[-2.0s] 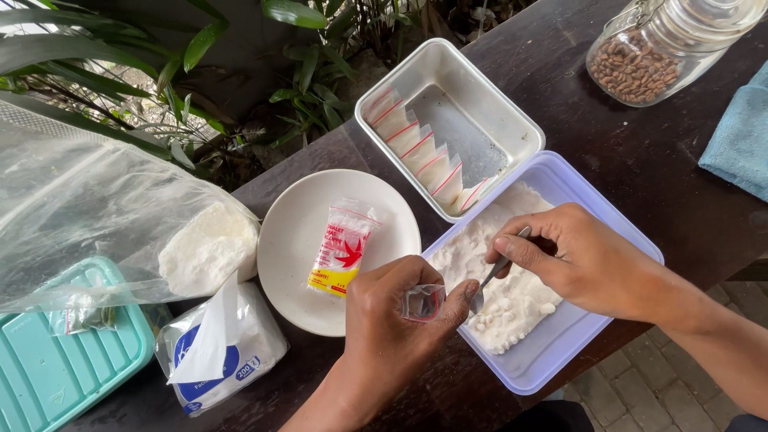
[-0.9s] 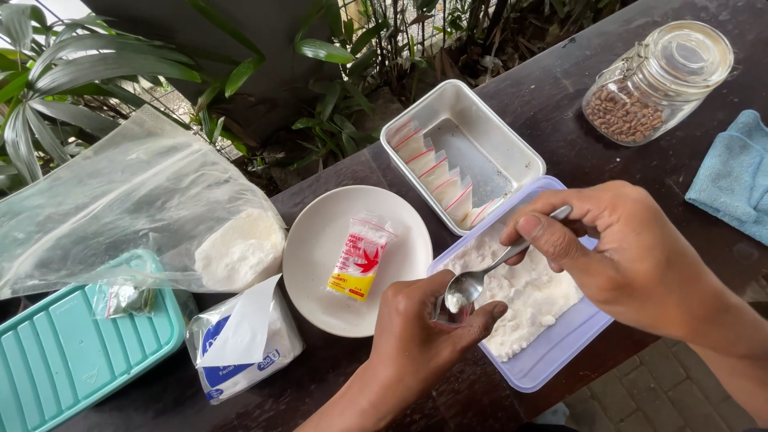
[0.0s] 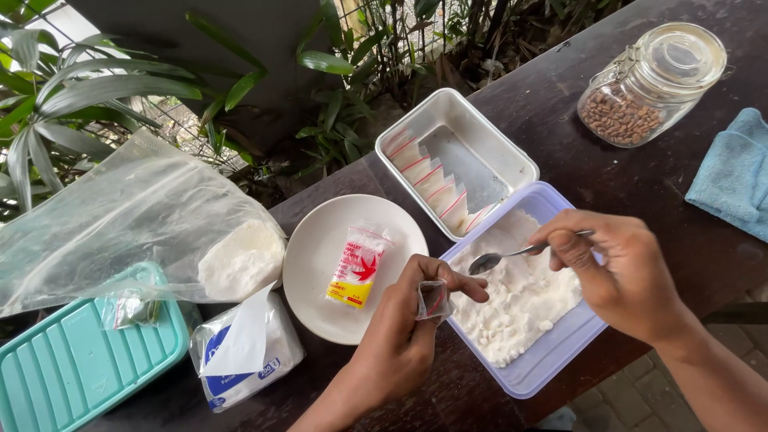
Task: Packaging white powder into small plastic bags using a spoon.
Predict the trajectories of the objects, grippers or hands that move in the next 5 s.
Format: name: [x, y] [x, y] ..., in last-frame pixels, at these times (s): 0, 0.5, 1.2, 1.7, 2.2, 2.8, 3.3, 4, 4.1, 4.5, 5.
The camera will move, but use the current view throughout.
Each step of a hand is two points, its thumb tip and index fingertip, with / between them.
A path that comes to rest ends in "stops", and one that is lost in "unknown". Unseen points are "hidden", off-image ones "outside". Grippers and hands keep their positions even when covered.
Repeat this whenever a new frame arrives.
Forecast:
metal spoon: [529, 250] [513, 248] [503, 254] [465, 270] [476, 284] [481, 299] [502, 297] [547, 243] [532, 245] [509, 261] [487, 313]
small clear zip bag: [432, 300] [428, 301] [423, 311] [426, 321] [426, 321] [428, 322] [430, 319] [462, 318] [467, 322] [467, 321] [458, 307]
left hand: [429, 305]/[455, 291] [421, 315]/[457, 269] [473, 304]/[463, 313] [483, 318]/[466, 309] [484, 317]/[464, 314] [486, 320]/[462, 319] [486, 317]/[471, 293] [524, 327]/[477, 335] [530, 334]/[509, 333] [532, 336]/[519, 337] [515, 315]/[503, 309]
right hand: [552, 238]/[533, 242] [516, 249]/[508, 241] [505, 253]/[506, 248] [469, 263]/[468, 262] [472, 269]/[473, 285] [477, 285]/[491, 297] [494, 275]/[493, 298] [557, 193]/[541, 233] [537, 202]/[523, 238] [516, 230]/[505, 260] [534, 334]/[504, 325]

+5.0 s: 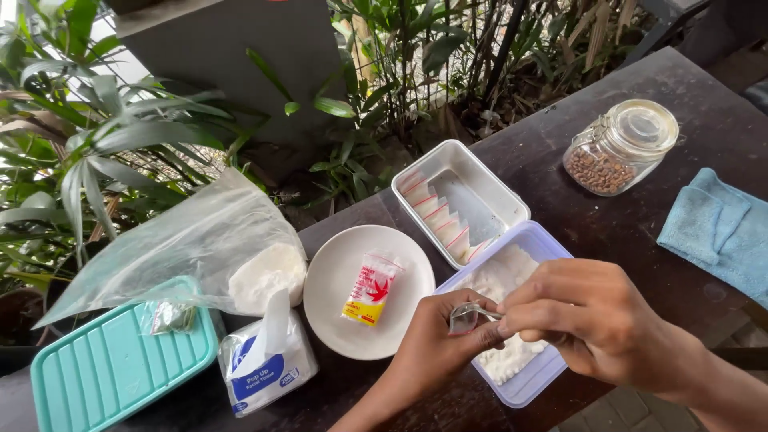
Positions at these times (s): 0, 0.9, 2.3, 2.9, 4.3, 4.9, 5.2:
metal spoon: [490, 314] [496, 297] [534, 262] [493, 273] [493, 316] [499, 310] [532, 292]
small clear zip bag: [463, 319] [435, 293] [455, 320] [455, 314] [442, 313] stops
left hand: [511, 326]/[501, 323] [471, 278]/[473, 287] [504, 325]/[488, 324] [506, 323]/[495, 311] [488, 318]/[484, 302] [490, 314]/[484, 305] [488, 311]/[483, 305]
right hand: [526, 329]/[503, 325] [505, 293]/[500, 293] [550, 228]/[538, 257] [505, 253]/[498, 271] [480, 315]/[492, 323] [496, 288]/[494, 311] [539, 266]/[530, 289]

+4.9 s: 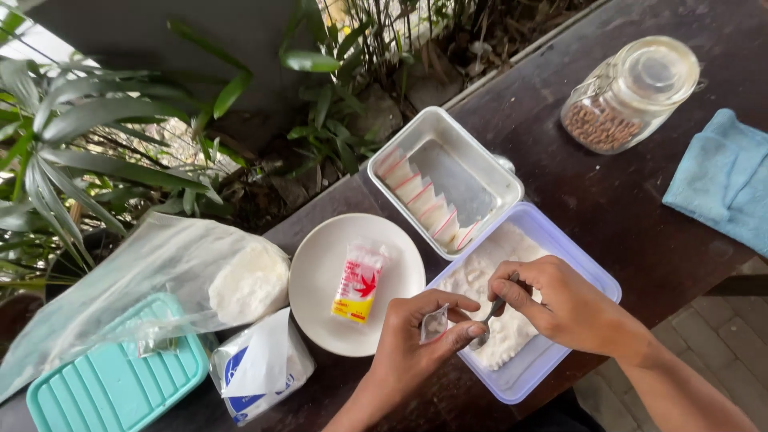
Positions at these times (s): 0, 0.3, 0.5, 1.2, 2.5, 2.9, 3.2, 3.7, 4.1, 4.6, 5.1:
metal spoon: [494, 308] [530, 287] [555, 263] [515, 266] [506, 306] [492, 314] [491, 319] [489, 323] [493, 320] [544, 305] [538, 305]
small clear zip bag: [434, 324] [433, 322] [433, 326] [453, 336] [423, 325] [425, 327] [426, 328] [426, 331] [428, 331] [431, 335] [479, 364]
left hand: [484, 329]/[478, 312] [482, 323]/[477, 310] [485, 326]/[479, 315] [504, 340]/[496, 329] [471, 320]/[469, 304] [470, 320]/[469, 305] [470, 321]/[469, 305] [470, 322]/[470, 307] [471, 323]/[472, 306] [476, 327]/[476, 310] [533, 377]/[526, 353]
right hand: [490, 288]/[490, 307] [537, 261]/[528, 283] [572, 228]/[554, 256] [530, 225]/[520, 258] [515, 299]/[510, 298] [500, 307]/[496, 306] [490, 315]/[492, 311] [483, 314]/[489, 314] [491, 306]/[491, 313] [558, 275]/[548, 297] [548, 275]/[532, 302]

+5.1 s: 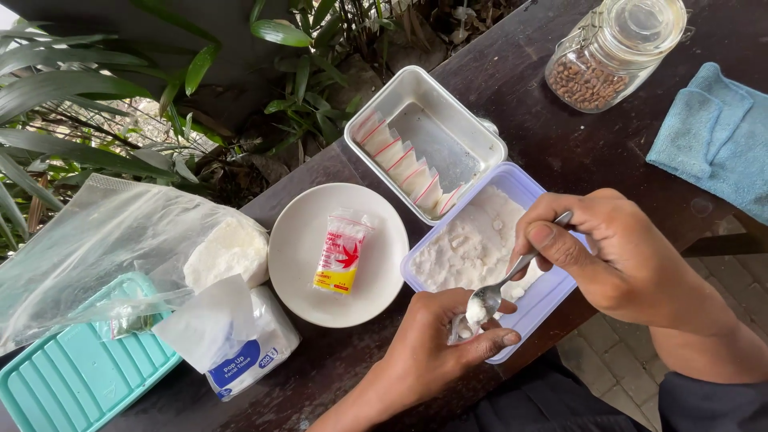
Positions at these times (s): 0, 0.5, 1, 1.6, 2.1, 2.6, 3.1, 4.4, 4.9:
metal spoon: [520, 265] [484, 307] [524, 254] [487, 273] [489, 270] [502, 260] [534, 213] [502, 254] [472, 276]
small clear zip bag: [462, 329] [460, 322] [418, 298] [422, 303] [424, 304] [415, 300] [425, 302] [423, 332] [429, 316]
left hand: [515, 338]/[509, 316] [516, 331]/[509, 315] [463, 292]/[464, 270] [465, 294]/[464, 274] [471, 298]/[468, 276] [464, 291]/[465, 277] [475, 295]/[479, 283] [478, 324]/[476, 302] [477, 313]/[478, 289]
right hand: [530, 232]/[514, 263] [513, 310]/[501, 310] [552, 239]/[534, 249] [489, 267]/[490, 266] [486, 256]/[488, 263] [500, 226]/[497, 256] [548, 166]/[532, 202] [513, 241]/[505, 244] [482, 281]/[476, 284]

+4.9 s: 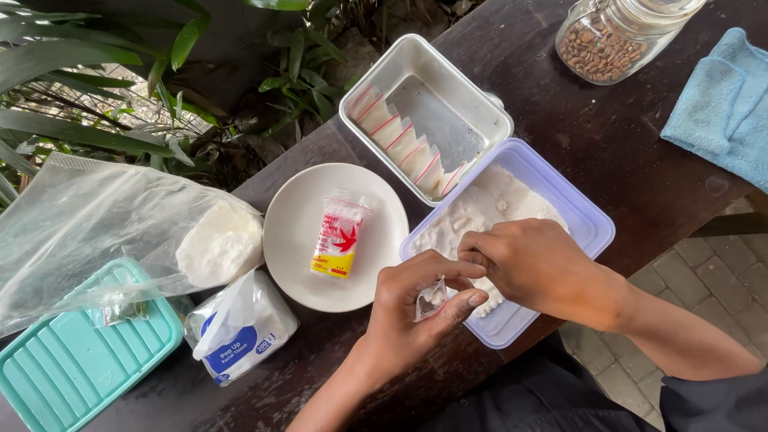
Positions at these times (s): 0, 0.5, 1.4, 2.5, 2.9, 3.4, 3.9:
metal spoon: [475, 258] [487, 262] [521, 236] [518, 272] [500, 252] [476, 276] [482, 277]
small clear zip bag: [431, 300] [431, 294] [460, 301] [434, 296] [426, 299] [432, 293] [433, 292]
left hand: [481, 297]/[482, 272] [482, 291]/[482, 271] [515, 304]/[511, 281] [487, 295]/[481, 260] [483, 296]/[484, 267] [482, 289]/[483, 265] [485, 288]/[488, 265]
right hand: [486, 263]/[480, 266] [479, 246]/[489, 257] [533, 196]/[515, 225] [592, 306]/[562, 290] [509, 245]/[503, 242] [488, 265]/[482, 271] [466, 267]/[478, 279]

